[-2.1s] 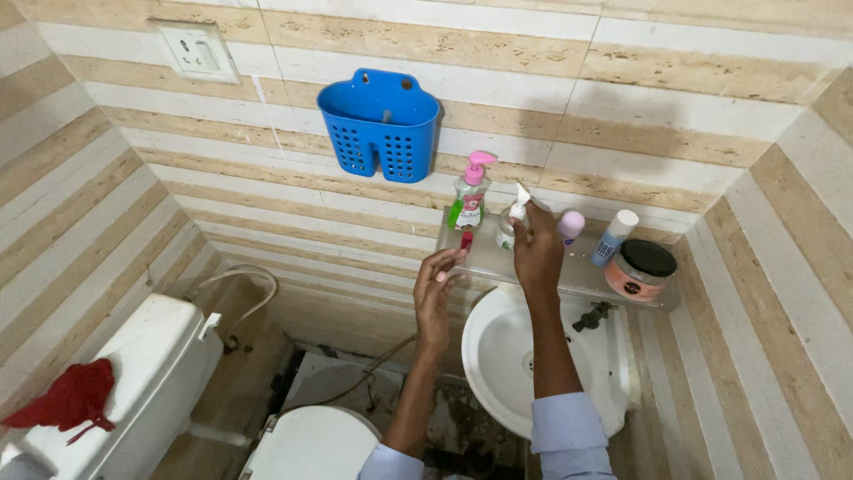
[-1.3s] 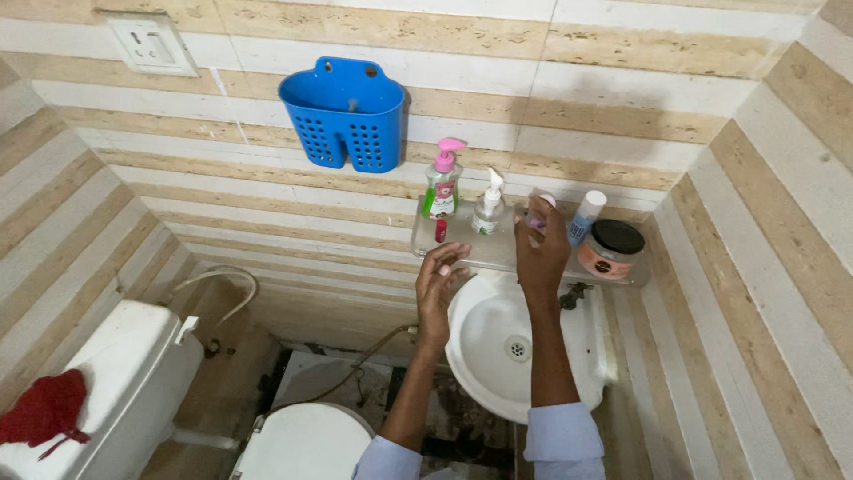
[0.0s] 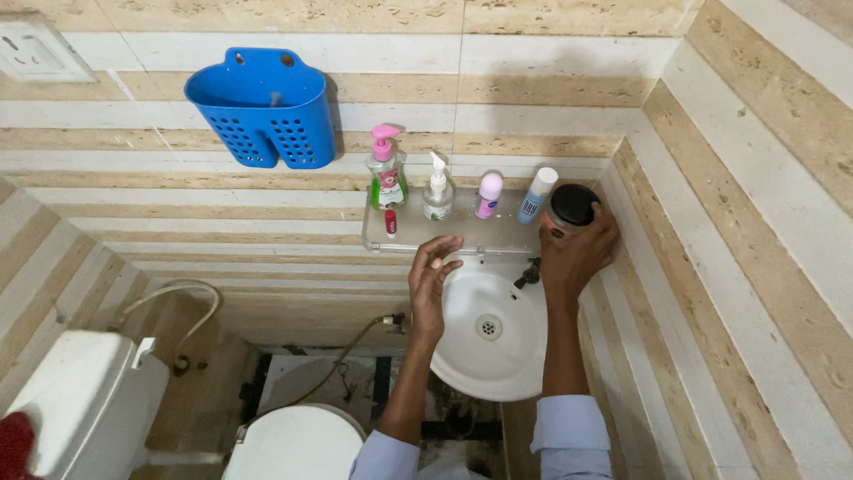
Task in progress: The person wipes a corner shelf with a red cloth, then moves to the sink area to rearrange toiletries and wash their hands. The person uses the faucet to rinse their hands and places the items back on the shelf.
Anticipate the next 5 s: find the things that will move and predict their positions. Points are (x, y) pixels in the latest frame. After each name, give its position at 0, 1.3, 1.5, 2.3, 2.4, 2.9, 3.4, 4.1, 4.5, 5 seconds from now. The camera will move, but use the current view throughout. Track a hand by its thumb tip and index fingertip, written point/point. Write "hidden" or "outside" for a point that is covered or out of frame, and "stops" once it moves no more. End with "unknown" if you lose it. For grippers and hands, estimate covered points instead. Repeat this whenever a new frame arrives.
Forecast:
small red lip balm tube: (391, 223) (391, 223) (391, 223) (391, 223) (391, 223) (391, 223) (391, 223) (414, 224) (465, 225) (463, 225)
left hand: (440, 261)/(450, 239) (416, 257)/(430, 235) (416, 258)/(429, 236) (436, 252)/(444, 223) (438, 253)/(444, 225) (418, 258)/(428, 235) (370, 268)/(378, 244) (355, 271)/(367, 248) (400, 265)/(412, 246) (406, 269)/(419, 251)
right hand: (541, 224)/(597, 204) (517, 202)/(541, 190) (518, 206)/(544, 190) (491, 228)/(508, 213) (488, 226)/(503, 212) (484, 221)/(502, 212) (416, 235)/(424, 220) (407, 233)/(418, 227) (457, 237)/(469, 231) (459, 240)/(476, 225)

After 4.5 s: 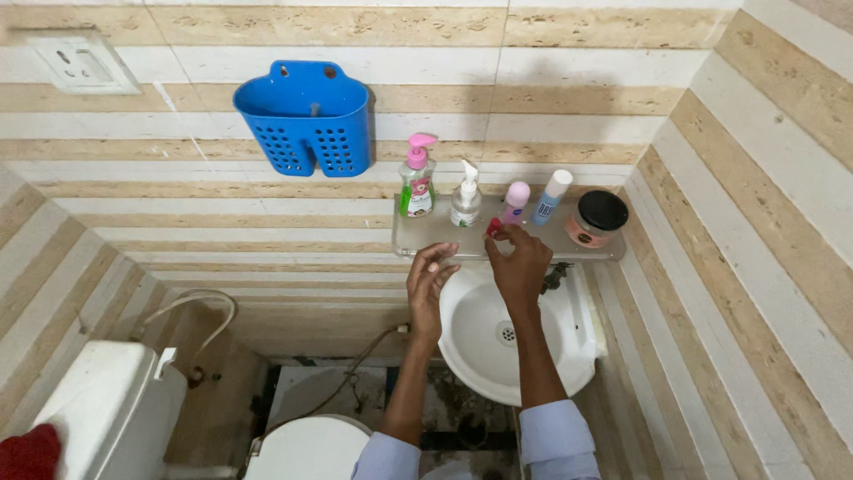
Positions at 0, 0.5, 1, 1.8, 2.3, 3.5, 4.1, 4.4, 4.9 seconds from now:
left hand: (435, 265)/(445, 246) (440, 268)/(451, 251) (462, 288)/(471, 276) (475, 329)/(479, 322) (483, 314)/(490, 303) (454, 290)/(463, 275) (486, 301)/(495, 295) (501, 294)/(513, 291) (524, 282)/(529, 280)
right hand: (487, 238)/(498, 232) (487, 241)/(504, 226) (533, 279)/(539, 270) (529, 336)/(531, 330) (549, 318)/(546, 311) (540, 281)/(533, 272) (562, 297)/(557, 292) (591, 290)/(568, 281) (577, 268)/(570, 265)

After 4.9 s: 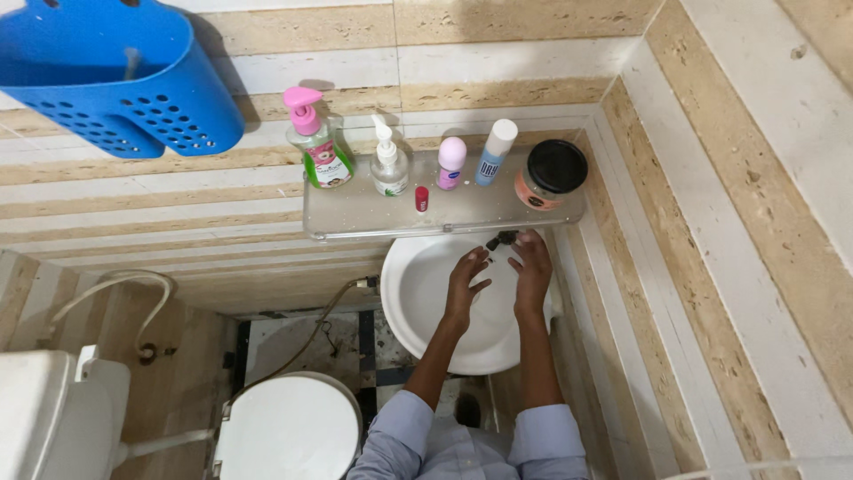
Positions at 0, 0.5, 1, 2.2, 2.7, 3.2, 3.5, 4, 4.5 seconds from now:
left hand: (472, 257)/(480, 249) (478, 254)/(489, 249) (477, 255)/(494, 250) (455, 262)/(469, 254) (432, 269)/(447, 262) (423, 274)/(438, 268) (416, 278)/(431, 272) (412, 283)/(427, 278) (405, 286)/(421, 279)
right hand: (533, 240)/(527, 230) (521, 233)/(526, 221) (526, 233)/(521, 225) (507, 248)/(514, 239) (479, 262)/(482, 243) (480, 260)/(480, 245) stops

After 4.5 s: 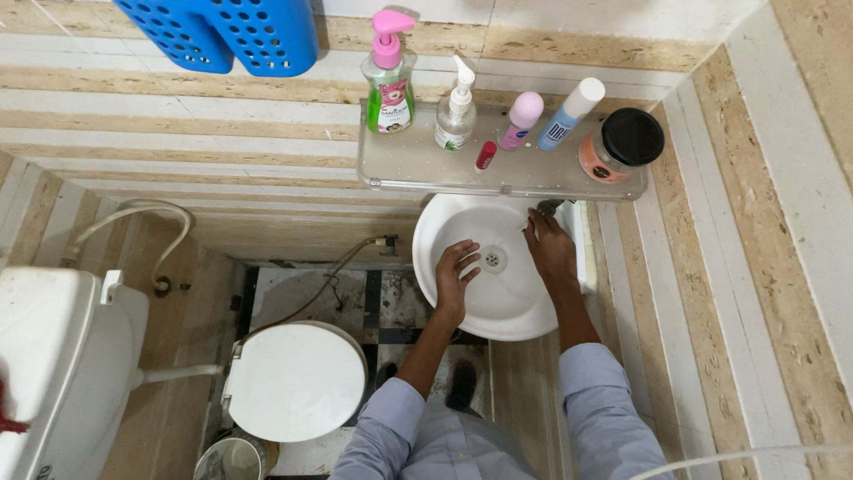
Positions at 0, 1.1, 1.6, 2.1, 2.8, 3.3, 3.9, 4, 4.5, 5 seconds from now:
left hand: (457, 248)/(471, 243) (445, 252)/(460, 249) (443, 270)/(455, 264) (481, 253)/(493, 246) (517, 221)/(528, 222) (516, 219)/(532, 225) (487, 220)/(507, 224) (485, 220)/(505, 224) (489, 222)/(509, 224) (500, 225)/(515, 222)
right hand: (529, 226)/(531, 211) (516, 233)/(535, 207) (542, 228)/(552, 208) (566, 207)/(569, 196) (572, 204)/(573, 200) (573, 209)/(582, 196) (534, 238)/(524, 224) (532, 236)/(523, 222) (533, 227)/(525, 216) (540, 227)/(531, 214)

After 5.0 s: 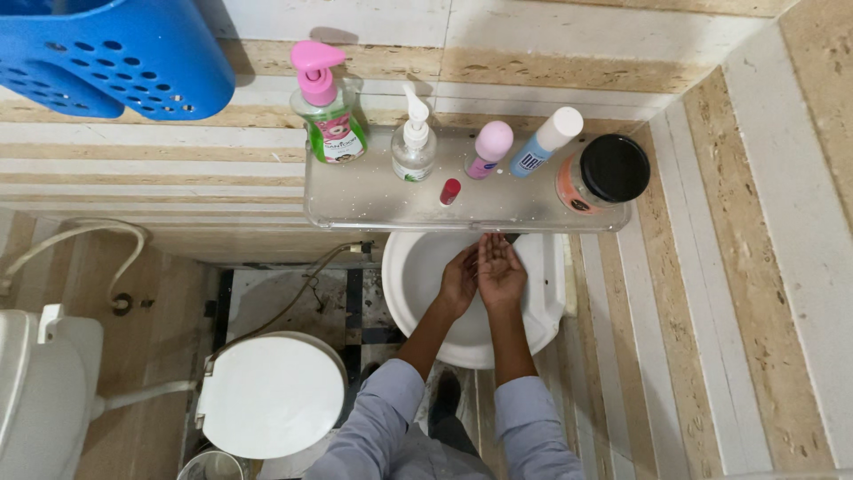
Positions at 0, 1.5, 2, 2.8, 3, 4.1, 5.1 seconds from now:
left hand: (467, 246)/(484, 241) (473, 250)/(489, 243) (463, 247)/(479, 241) (450, 248)/(467, 242) (448, 248)/(466, 242) (446, 244)/(465, 244) (440, 236)/(471, 238)
right hand: (510, 247)/(501, 232) (508, 256)/(498, 239) (509, 267)/(499, 245) (504, 270)/(498, 247) (502, 269)/(498, 246) (509, 263)/(505, 245) (510, 267)/(507, 247)

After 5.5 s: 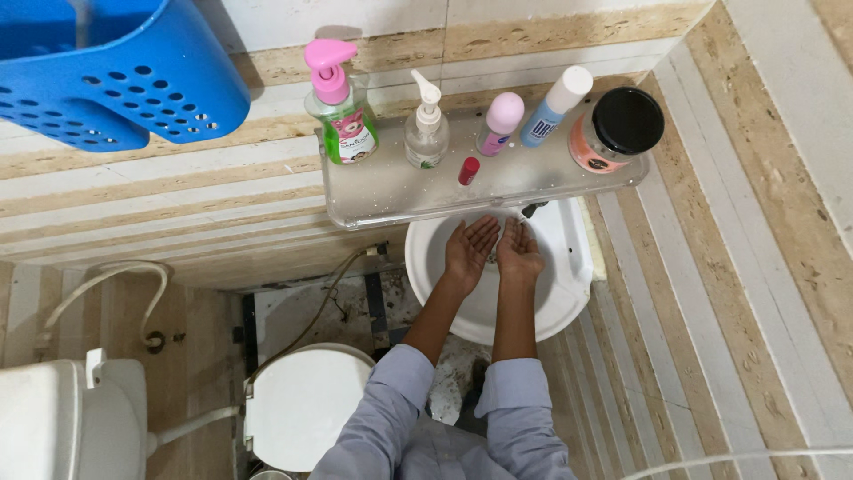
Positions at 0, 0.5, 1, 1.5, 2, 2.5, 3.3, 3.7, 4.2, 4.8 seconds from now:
left hand: (462, 220)/(490, 218) (461, 220)/(488, 219) (473, 225)/(497, 224) (507, 217)/(517, 208) (529, 207)/(530, 205) (524, 206)/(528, 206) (525, 210)/(528, 206) (527, 207)/(538, 198) stops
right hand: (533, 240)/(525, 222) (531, 240)/(525, 221) (532, 219)/(526, 218) (578, 193)/(585, 189) (562, 189)/(565, 173) (564, 178)/(572, 170) (567, 184)/(570, 176) (564, 187)/(568, 180) (561, 189)/(565, 183) (570, 194)/(564, 184)

